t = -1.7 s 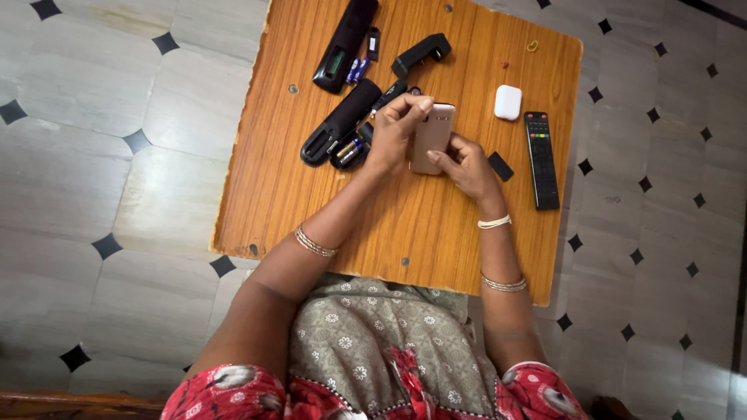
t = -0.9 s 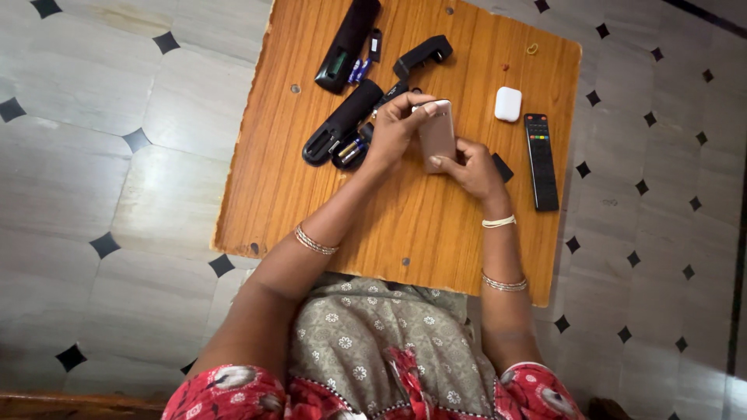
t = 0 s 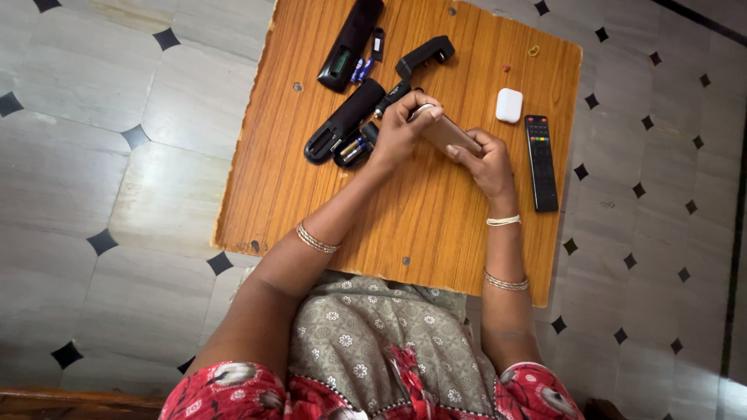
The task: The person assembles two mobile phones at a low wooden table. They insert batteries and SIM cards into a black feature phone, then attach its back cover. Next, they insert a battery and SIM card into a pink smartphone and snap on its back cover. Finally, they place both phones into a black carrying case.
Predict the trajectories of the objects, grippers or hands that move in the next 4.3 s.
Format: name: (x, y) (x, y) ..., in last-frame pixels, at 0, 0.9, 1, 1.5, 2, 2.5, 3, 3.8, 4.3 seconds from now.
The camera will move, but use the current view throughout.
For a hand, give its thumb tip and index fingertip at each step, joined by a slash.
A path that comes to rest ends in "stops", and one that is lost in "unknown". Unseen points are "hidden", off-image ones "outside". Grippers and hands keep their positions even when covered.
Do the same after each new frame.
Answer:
pink keypad mobile phone: (448, 133) (463, 126) (461, 124) (455, 132) (454, 130) (452, 132) (449, 135) (441, 139) (436, 143)
left hand: (439, 109)/(438, 111) (448, 126)/(447, 123) (447, 123)/(447, 120) (449, 123)/(448, 125) (451, 122)/(449, 114) (452, 124)/(449, 123) (452, 124)/(449, 123) (447, 113)/(445, 115) (446, 111)/(439, 120)
right hand: (448, 148)/(454, 144) (475, 130)/(477, 121) (471, 133)/(471, 122) (460, 135)/(461, 124) (455, 136)/(455, 125) (451, 140)/(452, 129) (447, 142)/(448, 129) (439, 146)/(441, 139) (434, 150)/(437, 147)

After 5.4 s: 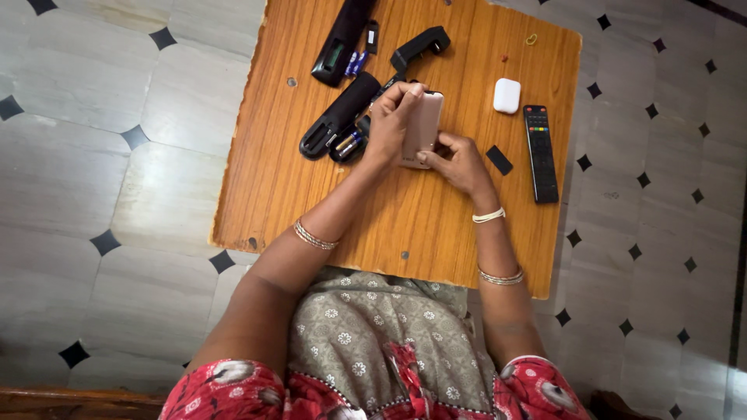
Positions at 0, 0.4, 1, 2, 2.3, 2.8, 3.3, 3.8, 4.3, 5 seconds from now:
pink keypad mobile phone: (421, 129) (440, 120) (448, 121) (455, 116) (455, 117) (453, 119) (458, 123) (463, 118) (459, 123) (456, 125)
left hand: (417, 88)/(424, 95) (422, 91)/(426, 94) (430, 97)/(431, 91) (432, 94)/(435, 94) (433, 97)/(433, 101) (434, 100)/(434, 101) (445, 117)/(442, 111) (444, 117)/(445, 116) (448, 118)/(439, 125) (451, 119)/(444, 126)
right hand: (418, 157)/(422, 149) (452, 133)/(453, 133) (460, 128)/(458, 129) (461, 130)/(469, 118) (460, 130)/(470, 120) (456, 130)/(467, 119) (472, 123)/(477, 112) (460, 130)/(458, 122) (454, 133)/(451, 129) (449, 135)/(447, 133)

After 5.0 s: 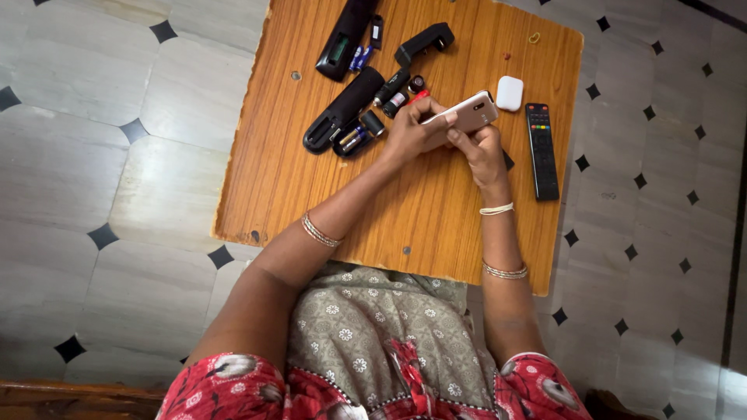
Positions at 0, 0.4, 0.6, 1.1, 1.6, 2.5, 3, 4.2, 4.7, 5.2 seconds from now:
pink keypad mobile phone: (458, 120) (456, 121) (456, 123) (453, 117) (451, 123) (438, 134) (436, 141) (452, 106) (464, 104) (468, 109)
left hand: (454, 114)/(446, 121) (452, 113)/(449, 119) (452, 113)/(445, 123) (449, 106)/(448, 113) (446, 106)/(442, 117) (445, 98)/(435, 121) (442, 98)/(435, 122) (426, 89)/(425, 80) (433, 94)/(431, 95) (441, 98)/(437, 107)
right hand: (451, 131)/(448, 129) (448, 131)/(447, 128) (448, 132)/(447, 129) (445, 131)/(444, 127) (446, 136)/(442, 132) (439, 142)/(435, 140) (438, 145)/(433, 148) (473, 120)/(466, 116) (469, 120)/(469, 114) (477, 116)/(475, 114)

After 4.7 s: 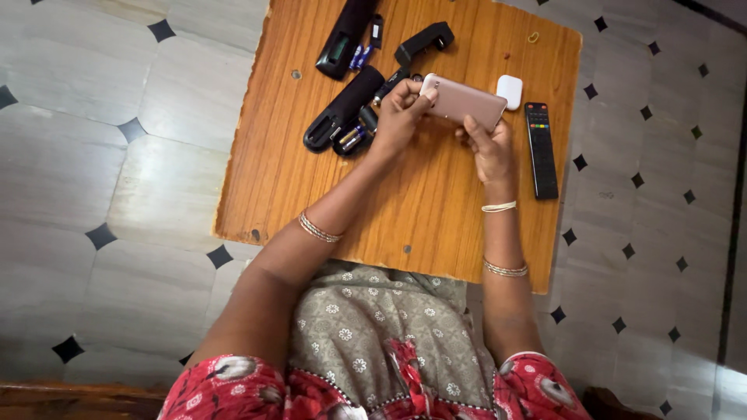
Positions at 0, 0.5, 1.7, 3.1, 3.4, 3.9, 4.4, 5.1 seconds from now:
pink keypad mobile phone: (463, 103) (467, 107) (469, 117) (445, 110) (445, 108) (440, 107) (438, 102) (443, 110)
left hand: (432, 92)/(430, 93) (440, 97)/(436, 105) (452, 117)/(452, 120) (437, 96)/(442, 104) (436, 94)/(442, 101) (428, 89)/(434, 90) (420, 77)/(426, 79) (427, 84)/(429, 80)
right hand: (468, 118)/(468, 112) (477, 115)/(474, 113) (471, 118)/(465, 125) (435, 141)/(434, 133) (434, 142)/(435, 133) (435, 145)/(432, 132) (446, 135)/(442, 130) (464, 122)/(458, 116)

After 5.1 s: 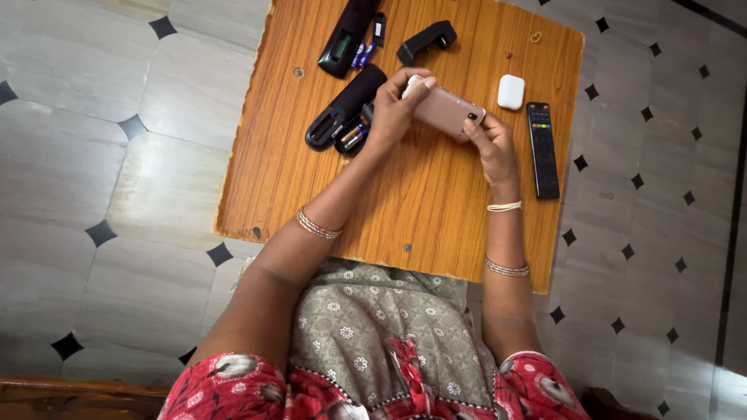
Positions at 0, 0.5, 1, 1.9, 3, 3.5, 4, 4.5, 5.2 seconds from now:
pink keypad mobile phone: (445, 110) (446, 112) (453, 115) (459, 127) (454, 129) (453, 127) (452, 128) (489, 109) (464, 111)
left hand: (430, 83)/(431, 79) (429, 87)/(429, 90) (445, 99)/(443, 101) (457, 123)/(452, 119) (458, 115)/(440, 126) (455, 108)/(438, 124) (455, 106)/(447, 118) (458, 103)/(442, 83) (450, 112)/(458, 109)
right hand: (466, 121)/(459, 115) (467, 122)/(461, 113) (465, 122)/(463, 112) (462, 128)/(463, 122) (457, 130)/(454, 125) (453, 131)/(451, 127) (451, 132)/(450, 129) (480, 113)/(486, 106) (504, 113)/(503, 85)

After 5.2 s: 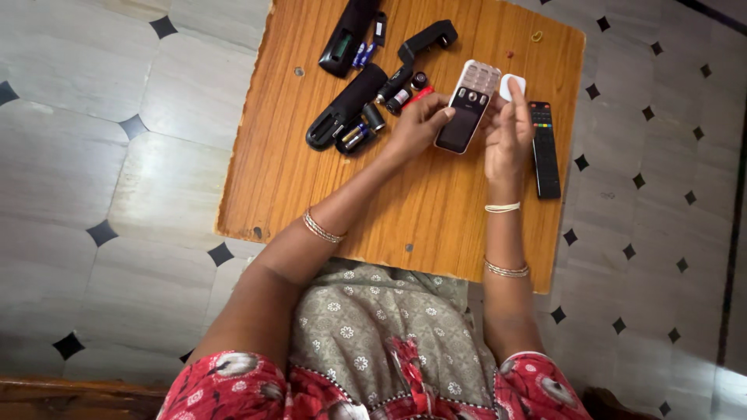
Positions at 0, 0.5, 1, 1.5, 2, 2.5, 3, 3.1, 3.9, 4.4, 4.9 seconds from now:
pink keypad mobile phone: (467, 107) (489, 107) (440, 120) (463, 115) (464, 92) (470, 100) stops
red cylindrical battery: (418, 98) (418, 98) (418, 98) (418, 98) (418, 98) (414, 112) (425, 116) (423, 116) (433, 117) (440, 118) (440, 118)
black flashlight body: (396, 82) (396, 82) (396, 82) (396, 82) (396, 82) (396, 82) (398, 82) (400, 83) (374, 79) (382, 89) (416, 110)
short black flashlight tube: (373, 117) (373, 117) (373, 117) hidden hidden hidden hidden hidden (410, 108) (507, 81) (508, 87)
left hand: (453, 108)/(460, 106) (462, 118)/(458, 120) (439, 90)/(435, 100) (411, 70)/(409, 61) (388, 67)/(391, 50) (376, 55)/(379, 41) (403, 94)/(396, 64) (405, 100)/(401, 68) (373, 56)/(362, 29) (360, 51)/(404, 68) (415, 79)/(433, 102)
right hand: (508, 111)/(507, 82) (495, 110)/(517, 81) (423, 155)/(455, 90) (452, 129)/(469, 101) (445, 88)/(460, 68) (421, 115)/(430, 94) (415, 132)/(418, 112) (412, 138)/(418, 112) (406, 117)/(406, 98) (507, 93)/(519, 64) (510, 98)/(518, 66)

